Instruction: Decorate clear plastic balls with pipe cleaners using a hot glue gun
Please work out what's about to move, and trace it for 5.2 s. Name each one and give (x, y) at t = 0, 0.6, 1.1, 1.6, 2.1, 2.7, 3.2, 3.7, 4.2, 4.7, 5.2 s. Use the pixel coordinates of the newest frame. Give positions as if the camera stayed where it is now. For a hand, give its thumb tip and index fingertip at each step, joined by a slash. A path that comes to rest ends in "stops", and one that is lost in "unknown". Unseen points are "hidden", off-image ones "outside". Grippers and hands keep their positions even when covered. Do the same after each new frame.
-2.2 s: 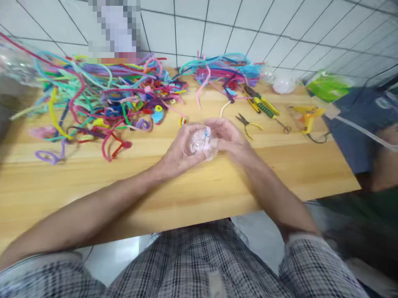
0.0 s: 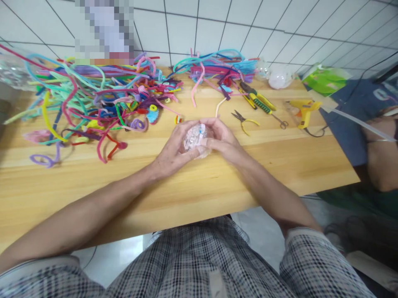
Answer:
yellow hot glue gun: (306, 108) (306, 108) (306, 108) (307, 106) (254, 104) (227, 127) stops
left hand: (203, 152)/(201, 123) (201, 148)/(197, 124) (196, 147)/(194, 125) (197, 146)/(194, 122) stops
right hand: (199, 143)/(199, 124) (197, 143)/(198, 123) (286, 115)/(300, 114) (296, 111)/(302, 112) (244, 118)/(246, 113) (228, 141)/(227, 144) (227, 147)/(228, 147) (228, 143)/(224, 145) stops

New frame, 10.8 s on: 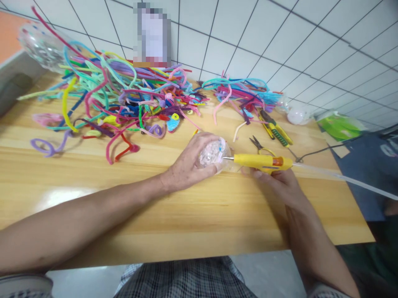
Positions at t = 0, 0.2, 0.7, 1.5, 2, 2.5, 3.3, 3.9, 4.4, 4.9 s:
clear plastic ball with pink trim: (215, 155) (215, 155) (215, 155) (214, 155) (213, 155) (216, 159) (219, 163) (219, 160) (223, 163) (223, 162)
yellow hot glue gun: (263, 163) (262, 163) (263, 162) (351, 134) (340, 145) (332, 152) stops
left hand: (217, 166)/(222, 142) (217, 166)/(223, 143) (217, 166)/(223, 142) (213, 162)/(217, 139) (213, 163)/(216, 139) (215, 168)/(222, 144) (225, 176)/(226, 149) (230, 173)/(227, 148) (234, 174)/(229, 147) (233, 175)/(231, 149)
right hand: (253, 171)/(250, 172) (253, 171)/(250, 171) (251, 170)/(250, 173) (319, 140)/(316, 140) unknown

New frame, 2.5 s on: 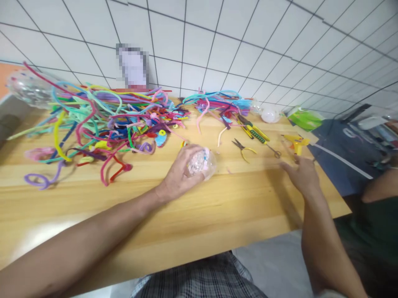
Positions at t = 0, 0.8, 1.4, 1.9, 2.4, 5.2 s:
mint green pipe cleaner: hidden hidden hidden hidden (111, 103) (222, 116)
left hand: (203, 173)/(205, 151) (212, 178)/(210, 154) (215, 175)/(211, 153) (219, 175)/(213, 152) (219, 176)/(214, 154) unknown

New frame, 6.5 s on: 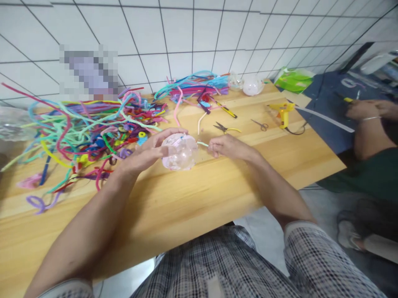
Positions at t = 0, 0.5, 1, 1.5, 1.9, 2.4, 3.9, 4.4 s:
clear plastic ball with pink trim: (180, 152) (175, 150) (193, 154) (196, 155) stops
mint green pipe cleaner: (200, 143) (151, 127) (206, 116) (201, 118) (199, 122) (199, 121) (198, 124) (203, 122)
left hand: (177, 150)/(185, 134) (175, 146)/(179, 132) (193, 159)/(194, 138) (197, 161)/(195, 140) (200, 163)/(197, 141) (201, 163)/(197, 142) (203, 160)/(197, 143) (202, 160)/(196, 143)
right hand: (212, 148)/(212, 156) (204, 156)/(208, 160) (212, 139)/(214, 137) (201, 142)/(210, 143) (198, 150)/(208, 148) (197, 155)/(207, 152) (197, 153)/(206, 148) (194, 153)/(206, 147)

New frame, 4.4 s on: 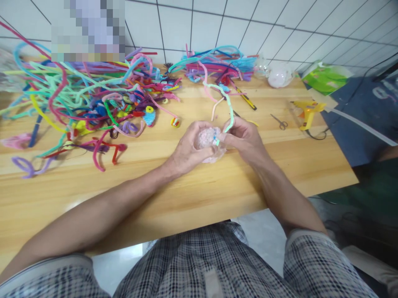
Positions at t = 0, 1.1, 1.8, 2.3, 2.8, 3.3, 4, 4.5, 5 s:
mint green pipe cleaner: (229, 103) (249, 122) (244, 113) (233, 107) (227, 116) (219, 112) (221, 109) (218, 111) (214, 111)
left hand: (217, 148)/(212, 129) (213, 146)/(208, 128) (213, 148)/(211, 130) (215, 148)/(211, 128) (213, 146)/(208, 126) (209, 139)/(202, 122) (207, 135)/(202, 121) (210, 140)/(202, 118) (212, 141)/(202, 118)
right hand: (212, 138)/(223, 135) (212, 142)/(220, 139) (211, 140)/(220, 138) (213, 139)/(216, 124) (212, 136)/(213, 121) (210, 144)/(206, 137) (209, 146)/(208, 134) (207, 147)/(210, 130) (208, 147)/(210, 129)

